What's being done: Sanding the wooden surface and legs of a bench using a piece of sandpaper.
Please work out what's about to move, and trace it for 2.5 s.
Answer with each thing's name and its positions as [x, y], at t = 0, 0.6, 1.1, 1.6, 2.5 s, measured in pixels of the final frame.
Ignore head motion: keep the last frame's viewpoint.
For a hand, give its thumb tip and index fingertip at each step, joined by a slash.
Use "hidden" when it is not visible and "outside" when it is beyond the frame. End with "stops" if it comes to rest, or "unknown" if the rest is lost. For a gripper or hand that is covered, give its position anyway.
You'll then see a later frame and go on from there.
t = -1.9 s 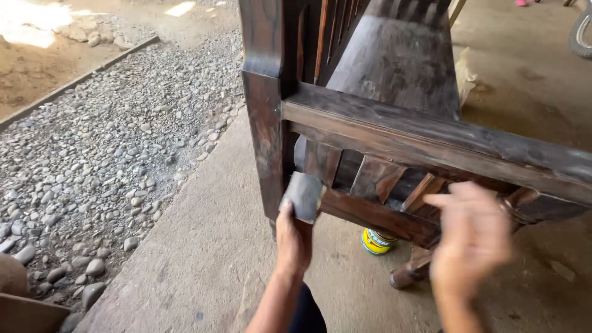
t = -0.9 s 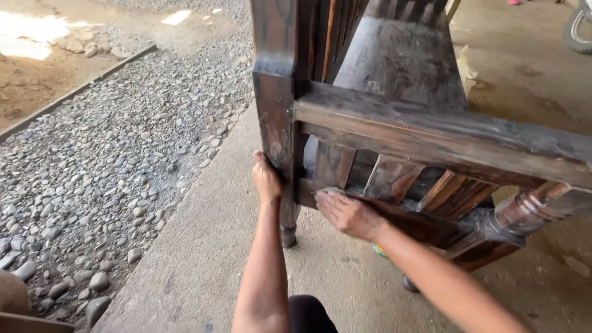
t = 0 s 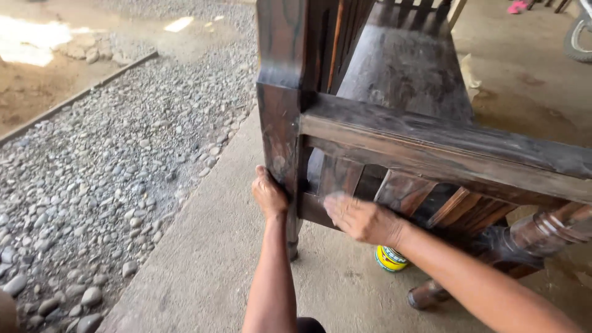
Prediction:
gray piece of sandpaper: [335, 200] [339, 159] [337, 234] [407, 198] [383, 237]
left hand: [259, 165]/[273, 182] [257, 165]/[272, 182] [261, 167]/[273, 183] [257, 164]/[271, 181] [335, 237]/[332, 228]
right hand: [341, 212]/[329, 200] [341, 183]/[329, 172] [348, 252]/[333, 244] [395, 210]/[388, 203] [388, 244]/[377, 231]

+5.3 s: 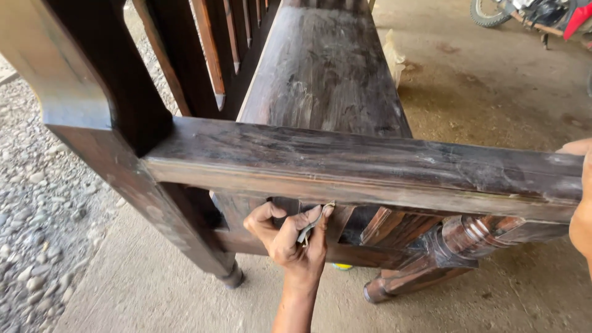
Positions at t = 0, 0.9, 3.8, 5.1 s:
gray piece of sandpaper: [309, 228] [320, 252] [293, 243] [312, 230]
left hand: [329, 210]/[315, 213] [335, 239]/[325, 239] [305, 221]/[295, 226] [153, 196]/[170, 209]

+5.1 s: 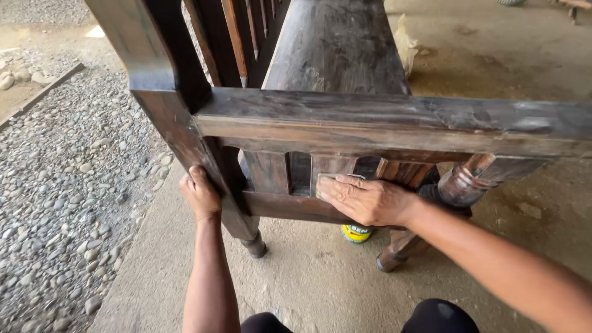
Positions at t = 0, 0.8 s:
gray piece of sandpaper: [333, 184] [339, 195]
right hand: [343, 193]/[327, 183] [348, 207]/[330, 196]

